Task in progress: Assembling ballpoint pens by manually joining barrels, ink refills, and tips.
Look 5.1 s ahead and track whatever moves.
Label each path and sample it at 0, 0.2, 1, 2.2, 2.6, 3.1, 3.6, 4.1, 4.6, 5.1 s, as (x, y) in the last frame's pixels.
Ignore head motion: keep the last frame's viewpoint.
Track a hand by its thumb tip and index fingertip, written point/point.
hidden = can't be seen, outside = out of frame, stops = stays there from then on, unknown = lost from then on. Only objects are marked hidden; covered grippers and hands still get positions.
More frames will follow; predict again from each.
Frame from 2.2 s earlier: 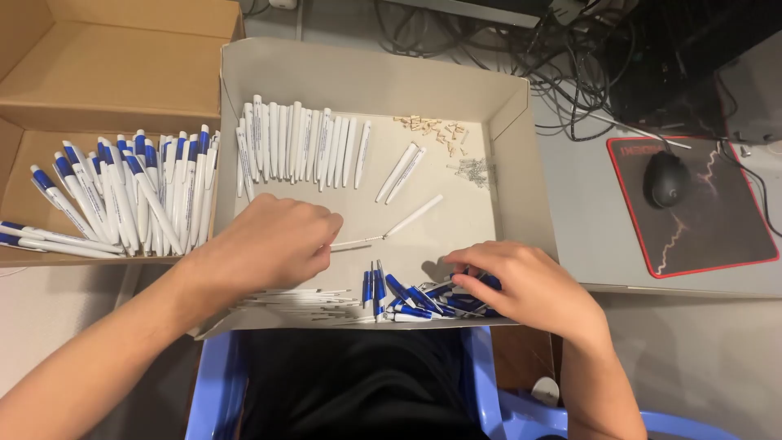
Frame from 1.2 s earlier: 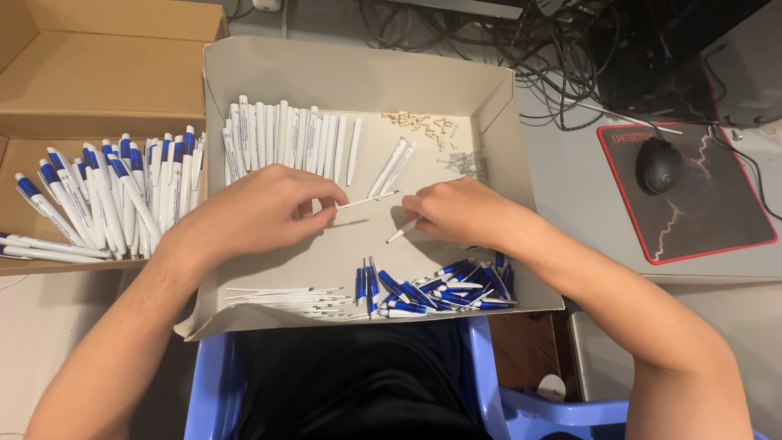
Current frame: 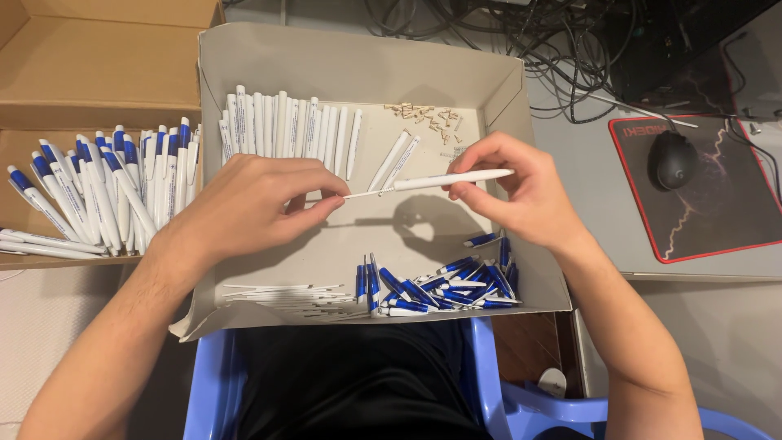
white pen barrel: (452, 178) (441, 188) (427, 212) (436, 211) (443, 191) (437, 197) (436, 198) (435, 211) (432, 221) (429, 225)
blue pen top with white clip: (373, 279) (373, 279) (373, 279) (373, 279) (373, 279) hidden hidden hidden (388, 236) (397, 190)
left hand: (333, 200)/(341, 205) (335, 197)/(339, 201) (340, 208)/(354, 193) (332, 205)/(343, 193) (358, 250)/(364, 242) (366, 265)/(378, 259) (358, 276)/(370, 272) (362, 278)/(366, 274) (374, 247)/(389, 241) (388, 203)/(405, 176)
right hand: (455, 188)/(459, 171) (445, 196)/(445, 179) (432, 216)/(410, 211) (434, 219)/(430, 212) (447, 198)/(439, 188) (443, 208)/(434, 198) (440, 210)/(432, 203) (437, 219)/(427, 213) (436, 231)/(430, 229) (440, 233)/(425, 228)

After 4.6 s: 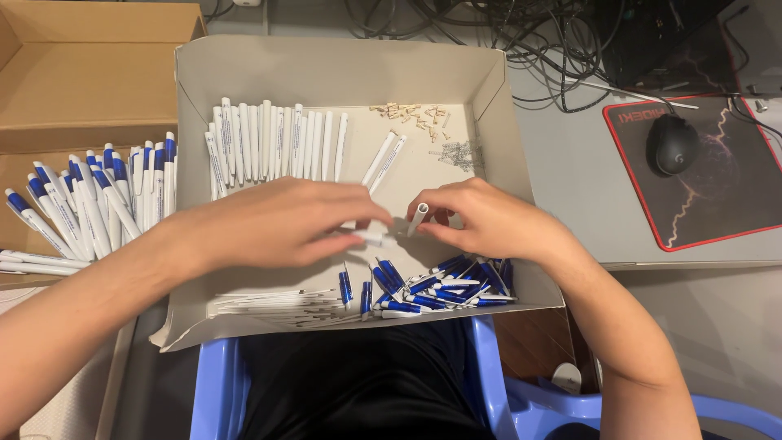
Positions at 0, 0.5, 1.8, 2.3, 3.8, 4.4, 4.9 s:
white pen barrel: (417, 220) (415, 224) (411, 227) (417, 204) (188, 135) (275, 180) (260, 208)
blue pen top with white clip: (370, 237) (373, 191) (375, 199) (356, 179) (259, 219) (308, 256) (325, 254)
left hand: (355, 249)/(370, 242) (364, 204)/(380, 176) (365, 204)/(375, 196) (353, 192)/(349, 188) (243, 232)/(243, 206) (296, 268)/(293, 255) (307, 271)/(301, 255)
right hand: (421, 229)/(415, 228) (427, 232)/(412, 227) (417, 237)/(410, 234) (416, 217)/(426, 216) (435, 134)/(445, 135) (447, 128)/(442, 140) (401, 213)/(404, 220)

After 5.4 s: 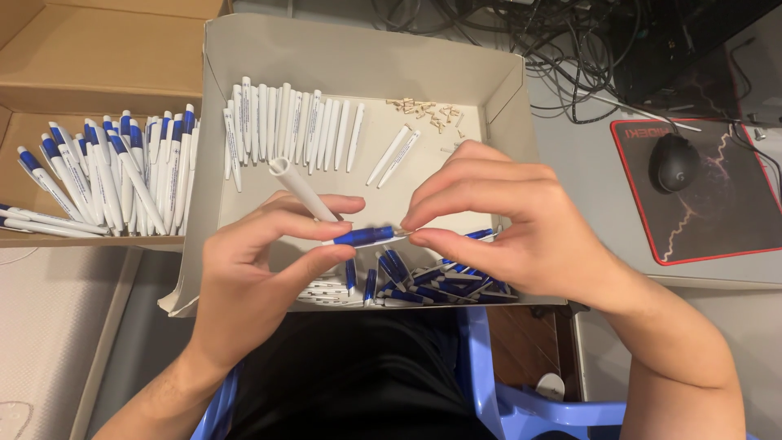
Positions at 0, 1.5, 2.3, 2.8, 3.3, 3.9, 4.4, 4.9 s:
white pen barrel: (307, 196) (317, 205) (328, 199) (325, 178) (316, 185) (358, 209) (371, 222) (371, 225)
blue pen top with white clip: (365, 236) (367, 239) (372, 250) (373, 240) (441, 216) (449, 211) (453, 221) (448, 224)
small gold pen insert: (402, 232) (399, 231) (401, 251) hidden hidden hidden hidden hidden
left hand: (350, 254)/(342, 236) (355, 256)/(350, 243) (355, 260)/(356, 247) (354, 243)/(356, 233) (328, 250)/(313, 248) (340, 231)/(361, 203) (335, 240)/(364, 215) (327, 238)/(364, 219)
right hand: (412, 238)/(407, 231) (405, 234)/(397, 233) (409, 248)/(401, 249) (409, 256)/(388, 224) (449, 217)/(457, 213) (448, 224)/(438, 206) (437, 232)/(431, 220) (432, 235)/(428, 222)

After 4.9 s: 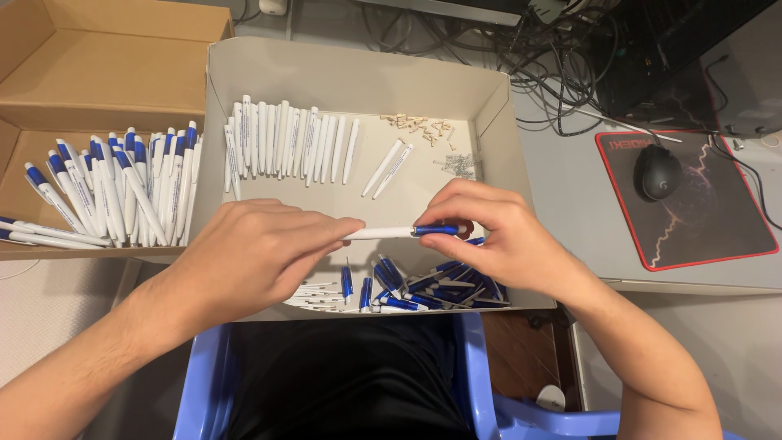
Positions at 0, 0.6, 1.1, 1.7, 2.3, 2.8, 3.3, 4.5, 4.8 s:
white pen barrel: (364, 233) (366, 236) (394, 234) hidden hidden hidden hidden hidden hidden
blue pen top with white clip: (437, 231) (435, 231) (424, 233) (410, 230) (412, 236) (417, 239) (411, 246) (412, 250) (412, 252)
left hand: (323, 246)/(358, 228) (332, 246)/(363, 230) (340, 263)/(382, 248) (388, 249)/(364, 243) (404, 261)/(401, 233) (397, 252)/(385, 240) (399, 262)/(389, 244) (388, 257)/(383, 254) (393, 265)/(394, 245)
right hand: (423, 241)/(418, 229) (421, 245)/(411, 224) (408, 248)/(416, 227) (428, 245)/(421, 215) (431, 234)/(432, 245) (422, 249)/(415, 234) (426, 244)/(433, 272) (422, 260)/(410, 249) (422, 252)/(428, 272)

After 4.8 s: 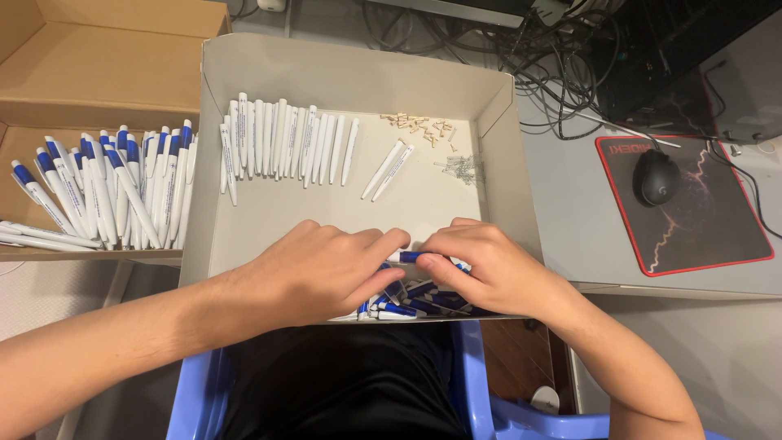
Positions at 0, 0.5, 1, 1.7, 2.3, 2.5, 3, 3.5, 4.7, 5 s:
white pen barrel: hidden hidden hidden hidden hidden hidden hidden hidden (130, 117) (147, 131)
blue pen top with white clip: (413, 257) (413, 256) (414, 257) (418, 258) (411, 257) (414, 258) (416, 258) (416, 262) (137, 54) (154, 72)
left hand: (393, 270)/(394, 249) (390, 261)/(386, 258) (391, 267)/(393, 254) (390, 264)/(403, 250) (390, 259)/(389, 259) (386, 257)/(389, 259) (392, 265)/(403, 250) (386, 264)/(393, 260) (141, 81)/(124, 61) (160, 99)/(146, 84)
right hand: (422, 257)/(428, 277) (421, 265)/(414, 256) (413, 269)/(413, 258) (416, 270)/(416, 256) (422, 256)/(418, 264) (420, 270)/(409, 254) (422, 260)/(422, 268) (426, 256)/(438, 287) (418, 271)/(427, 283) (418, 272)/(427, 284)

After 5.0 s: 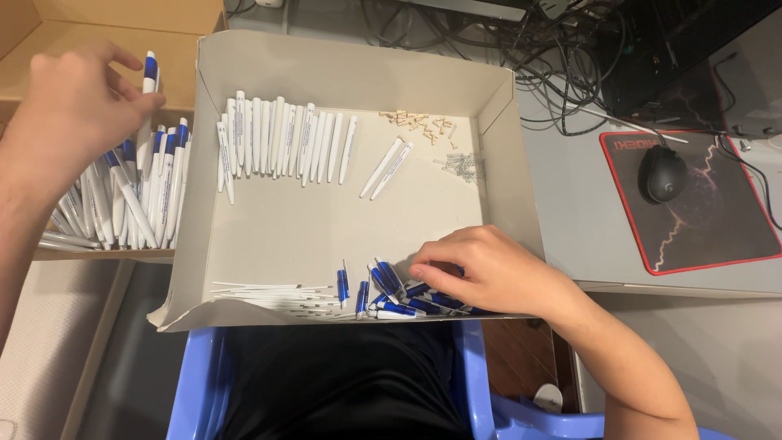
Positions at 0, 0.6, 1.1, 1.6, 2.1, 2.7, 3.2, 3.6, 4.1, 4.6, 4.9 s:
white pen barrel: (144, 128) (151, 177) hidden hidden hidden hidden hidden hidden hidden hidden hidden
blue pen top with white clip: (150, 68) (158, 116) hidden hidden hidden hidden hidden hidden hidden hidden hidden
white pen barrel: (380, 167) (380, 167) (380, 167) (380, 167) (399, 160) (393, 164) (310, 158) (302, 181) (303, 186) (308, 194) (302, 194)
white pen barrel: (391, 171) (391, 171) (391, 171) (391, 171) (391, 171) (391, 171) (423, 205) (434, 205) stops
left hand: (156, 96)/(142, 81) (165, 146)/(145, 123) (152, 128)/(129, 106) (345, 151)/(343, 145) (394, 183)/(372, 169) (384, 174)/(368, 172) (300, 181)/(291, 181) (308, 198)/(300, 195) (302, 205)/(300, 197) (307, 212)/(306, 204) (302, 211)/(304, 203)
right hand: (416, 270)/(426, 282) (417, 270)/(427, 281) (418, 270)/(428, 281) (423, 269)/(426, 284) (423, 270)/(426, 287) (423, 265)/(421, 279) (434, 201)/(430, 210) (432, 171)/(424, 173) (447, 166)/(438, 163) (440, 164)/(430, 151) (446, 168)/(438, 157)

